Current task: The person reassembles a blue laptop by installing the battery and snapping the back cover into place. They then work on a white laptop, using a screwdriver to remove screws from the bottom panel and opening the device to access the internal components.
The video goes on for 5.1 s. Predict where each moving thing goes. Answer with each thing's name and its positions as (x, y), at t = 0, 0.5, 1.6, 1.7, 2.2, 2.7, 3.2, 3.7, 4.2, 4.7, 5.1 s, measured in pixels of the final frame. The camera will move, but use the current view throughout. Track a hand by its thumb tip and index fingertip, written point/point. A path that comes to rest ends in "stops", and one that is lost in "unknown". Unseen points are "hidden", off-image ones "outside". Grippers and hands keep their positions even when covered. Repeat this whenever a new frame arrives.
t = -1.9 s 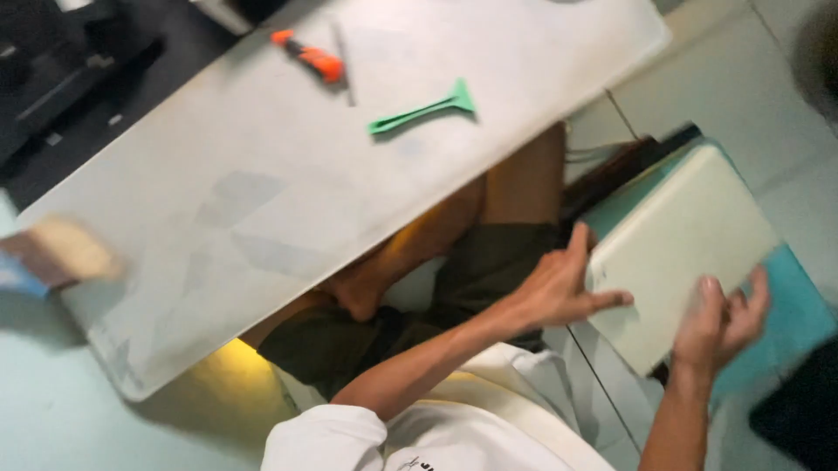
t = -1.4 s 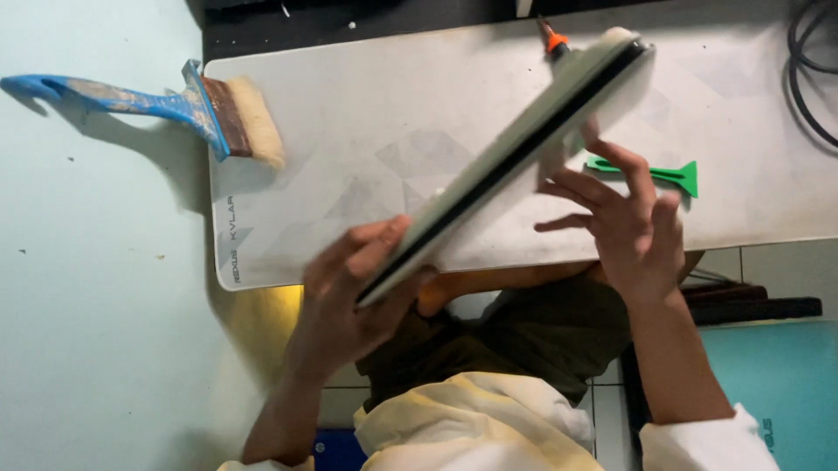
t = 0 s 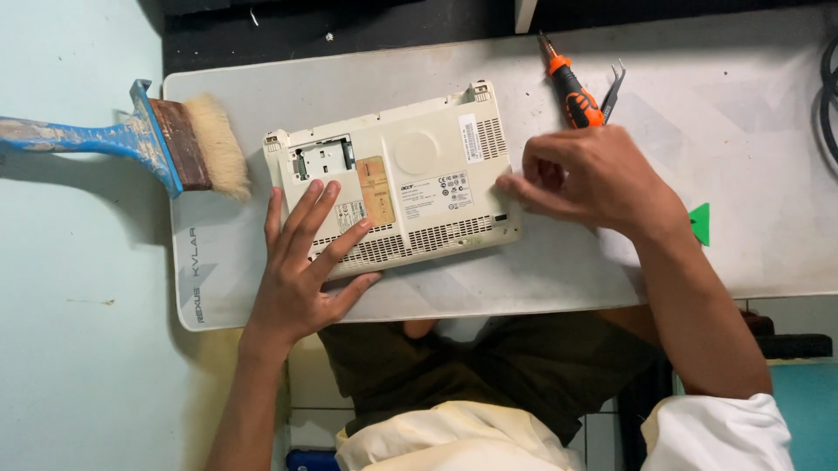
white Acer laptop: (390, 183) (389, 184) (442, 175) (442, 175) (442, 175) (442, 175) (442, 175) (442, 175) (457, 172) (470, 158) (479, 166)
orange and black screwdriver: (571, 89) (571, 89) (568, 57) (563, 56) (578, 76) (555, 80) (561, 73) (612, 74) (642, 112) (610, 195) (610, 195)
left hand: (380, 269)/(368, 224) (372, 264)/(352, 197) (313, 41)/(333, 39) (314, 19)/(341, 42) (330, 39)/(364, 94) (327, 38)/(349, 93) (379, 58)/(355, 101) (424, 192)/(419, 119) (437, 266)/(493, 141) (425, 210)/(443, 171) (426, 144)/(438, 121)
right hand: (506, 178)/(545, 184) (527, 135)/(509, 90) (611, 66)/(587, 34) (612, 64)/(588, 32) (629, 85)/(611, 45) (607, 90)/(590, 59) (600, 94)/(591, 63) (609, 101)/(598, 58) (569, 112)/(587, 67) (559, 163)/(529, 96) (582, 158)/(533, 145)

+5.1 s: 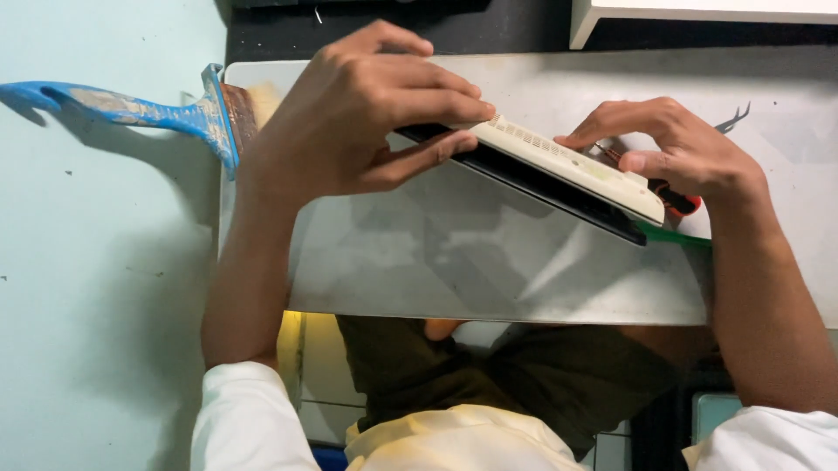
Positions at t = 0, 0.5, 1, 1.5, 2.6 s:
white Acer laptop: (517, 164) (509, 158) (480, 168) (479, 174) (427, 208)
left hand: (474, 134)/(487, 115) (532, 84)/(533, 67) (547, 123)/(538, 108) (532, 138)/(525, 128) (381, 358)/(278, 303)
right hand: (617, 164)/(565, 151) (643, 169)/(514, 93) (548, 117)/(532, 147) (542, 128)/(533, 163) (538, 167)/(513, 127)

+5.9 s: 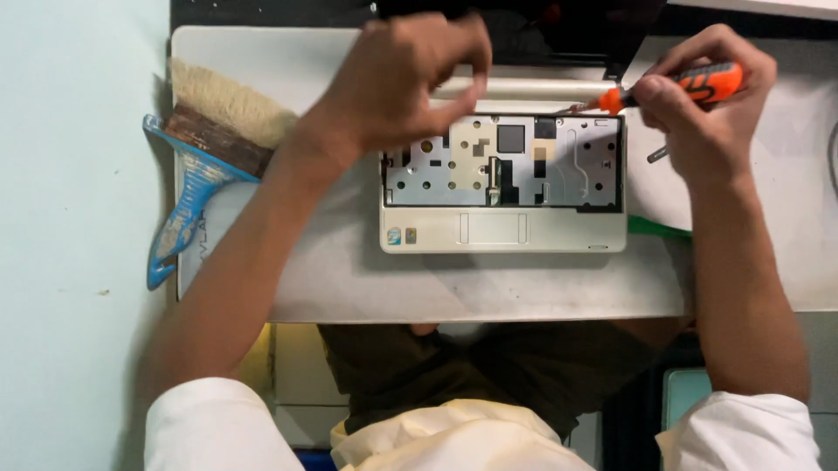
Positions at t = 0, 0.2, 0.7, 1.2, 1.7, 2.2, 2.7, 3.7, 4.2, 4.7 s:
orange and black screwdriver: (655, 94) (603, 64) (584, 69) (582, 68) (540, 79) (518, 80) (525, 84) (521, 72) (526, 75) (528, 75)
left hand: (472, 102)/(471, 98) (483, 115)/(492, 98) (486, 114)/(489, 108) (488, 114)/(495, 112) (496, 125)/(486, 86) (476, 101)/(478, 84) (475, 111)/(479, 87) (492, 137)/(488, 86) (460, 129)/(492, 85) (470, 112)/(491, 86)
right hand: (645, 75)/(664, 73) (578, 48)/(606, 55) (566, 51)/(592, 49) (563, 54)/(584, 53) (520, 49)/(583, 65) (525, 55)/(576, 61) (486, 57)/(547, 67) (509, 74)/(528, 59) (516, 85)/(524, 51) (504, 68)/(533, 50)

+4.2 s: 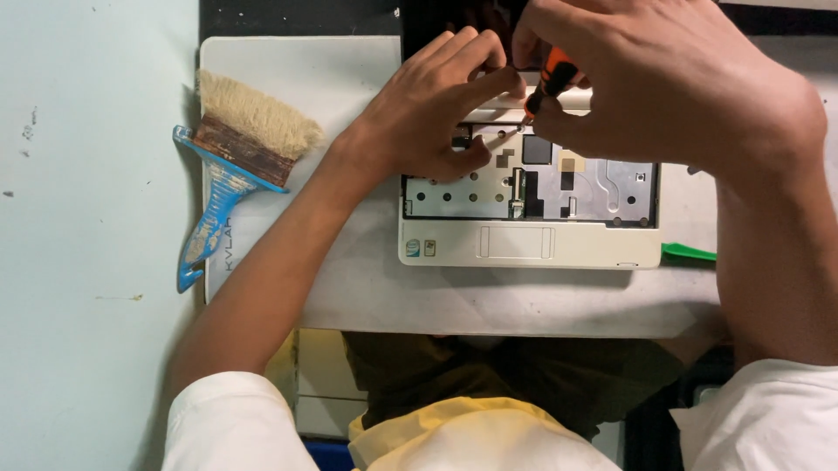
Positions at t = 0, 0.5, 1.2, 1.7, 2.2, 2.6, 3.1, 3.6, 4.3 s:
orange and black screwdriver: (551, 81) (554, 81) (559, 71) (555, 75) (542, 75) (521, 103) (520, 106) (513, 118) (536, 109)
left hand: (480, 137)/(514, 92) (490, 120)/(512, 93) (495, 130)/(520, 89) (496, 130)/(516, 89) (497, 131)/(511, 94) (491, 129)/(500, 105) (492, 108)/(499, 118) (499, 121)/(496, 121) (490, 113)/(501, 125)
right hand: (540, 92)/(550, 56) (527, 74)/(560, 54) (556, 70)/(568, 49) (521, 68)/(565, 43) (514, 94)/(553, 64) (495, 115)/(535, 92) (500, 92)/(539, 86) (499, 133)/(497, 103) (503, 119)/(539, 85)

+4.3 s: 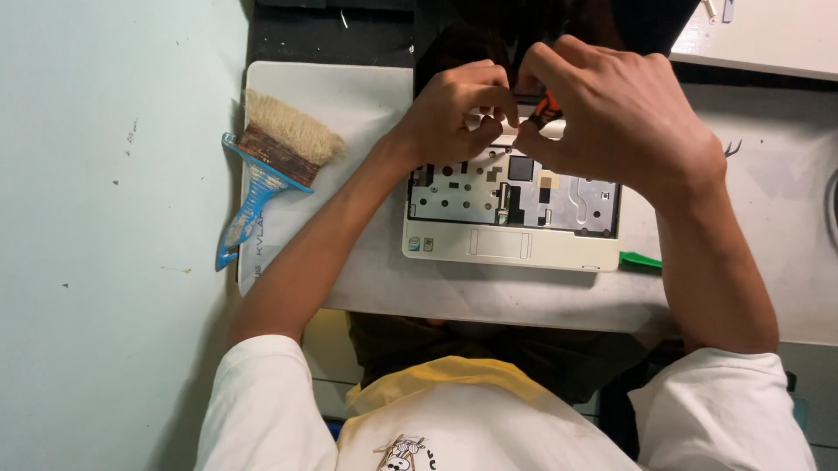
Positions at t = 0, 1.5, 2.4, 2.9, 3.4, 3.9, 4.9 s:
orange and black screwdriver: (542, 111) (536, 107) (580, 65) (485, 133) (462, 146) (458, 149) (393, 150)
left hand: (500, 113)/(510, 124) (499, 102)/(511, 112) (411, 103)/(403, 105) (364, 81)/(353, 77) (416, 154)/(383, 143) (412, 180)/(390, 161) (388, 147)/(372, 138)
right hand: (512, 119)/(546, 90) (516, 107)/(543, 90) (578, 65)/(576, 54) (479, 121)/(482, 117) (452, 146)/(457, 137) (456, 146)/(459, 137) (384, 160)/(399, 141)

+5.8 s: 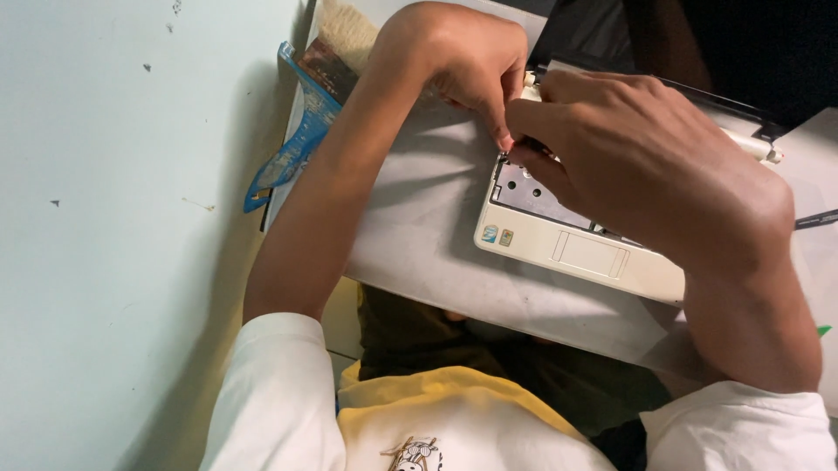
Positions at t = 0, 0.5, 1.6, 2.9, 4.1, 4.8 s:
orange and black screwdriver: (535, 133) (525, 136) (551, 112) (555, 110) (560, 111) (563, 109)
left hand: (507, 153)/(495, 141) (498, 138)/(478, 102) (513, 140)/(507, 130) (515, 142)/(507, 122) (513, 137)/(507, 120) (506, 136)/(508, 126)
right hand: (514, 152)/(559, 158) (519, 143)/(537, 116) (516, 117)/(558, 95) (540, 136)/(563, 106) (543, 128)/(555, 101) (524, 124)/(561, 96)

